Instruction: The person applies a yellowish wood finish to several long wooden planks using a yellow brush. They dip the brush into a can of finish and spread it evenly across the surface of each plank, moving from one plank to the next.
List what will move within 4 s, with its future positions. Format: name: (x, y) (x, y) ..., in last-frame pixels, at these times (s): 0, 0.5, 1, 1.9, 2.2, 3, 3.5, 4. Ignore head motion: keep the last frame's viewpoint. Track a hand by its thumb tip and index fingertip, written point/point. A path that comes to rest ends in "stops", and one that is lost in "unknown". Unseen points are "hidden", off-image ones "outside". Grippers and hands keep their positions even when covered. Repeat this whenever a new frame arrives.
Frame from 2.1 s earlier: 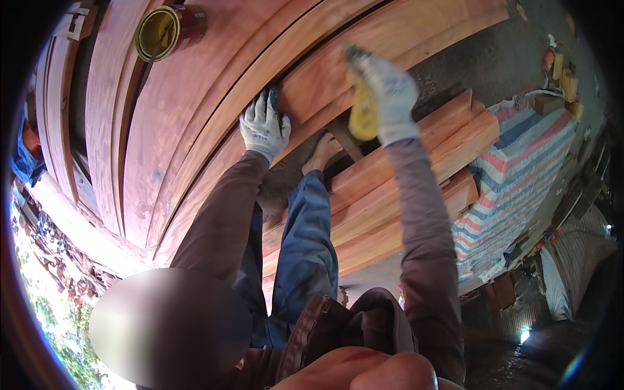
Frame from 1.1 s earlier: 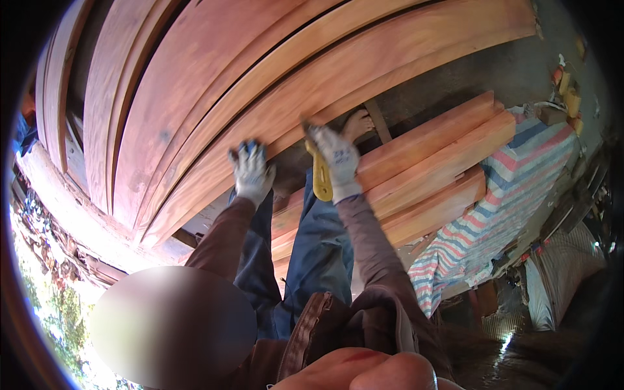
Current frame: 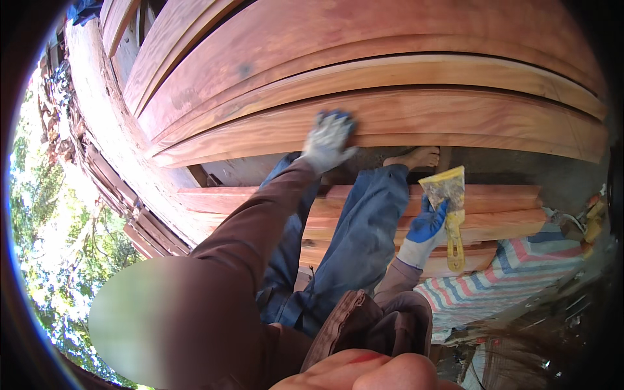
yellow-handled putty knife: (450, 210) (438, 207) (451, 194) (500, 81) outside outside (490, 99) (508, 155)
left hand: (355, 150)/(350, 119) (296, 139)/(279, 118) outside outside unknown
right hand: (439, 208)/(442, 194) (432, 202)/(427, 186) (446, 190)/(448, 171) (471, 45)/(484, 41) outside outside (475, 86)/(474, 70) (518, 152)/(524, 137)

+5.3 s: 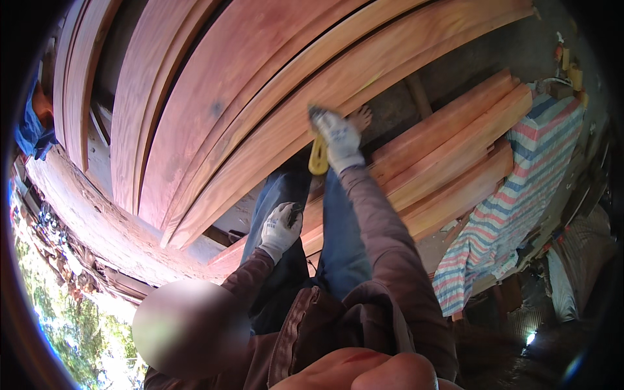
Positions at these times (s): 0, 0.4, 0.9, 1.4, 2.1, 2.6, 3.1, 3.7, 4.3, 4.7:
yellow-handled putty knife: (318, 139) (468, 53) (424, 68) (367, 114) (383, 81) (267, 175) (345, 130) (379, 98) (284, 148) (244, 213)
left hand: (297, 217)/(295, 207) (305, 226)/(301, 218) (311, 229)/(306, 221) (305, 228)/(302, 223) (274, 237)/(272, 231) (260, 247)/(259, 240) (268, 250)/(267, 244) (273, 250)/(271, 244) (251, 254)/(251, 248) (241, 259)/(240, 254)
right hand: (319, 127)/(319, 118) (463, 46)/(462, 42) (421, 53)/(421, 50) (364, 102)/(356, 92) (380, 74)/(381, 62) (272, 165)/(269, 157) (339, 111)/(345, 101) (367, 89)/(370, 81) (287, 142)/(284, 132) (246, 202)/(246, 196)

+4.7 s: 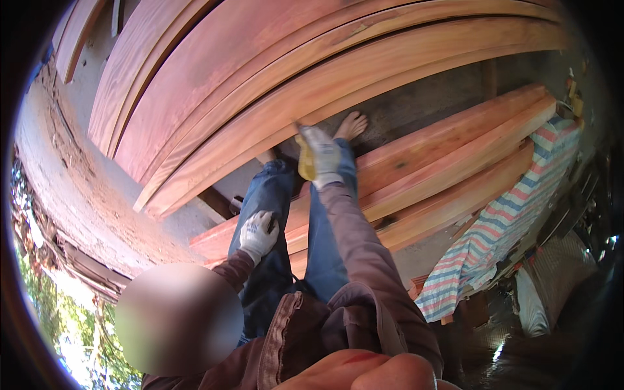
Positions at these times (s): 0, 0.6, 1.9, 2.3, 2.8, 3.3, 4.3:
yellow-handled putty knife: (304, 149) (345, 121) (326, 114) (238, 181) (270, 163) (302, 126) (215, 180)
left hand: (276, 222)/(274, 215) (285, 229)/(283, 220) (259, 242)/(258, 235) (248, 242)/(248, 234) (253, 247)/(253, 239) (250, 247)/(249, 241) (239, 252)/(239, 245)
right hand: (312, 133)/(312, 126) (355, 98)/(357, 99) (326, 94)/(331, 91) (243, 165)/(246, 159) (276, 145)/(280, 141) (302, 120)/(291, 112) (221, 173)/(219, 164)

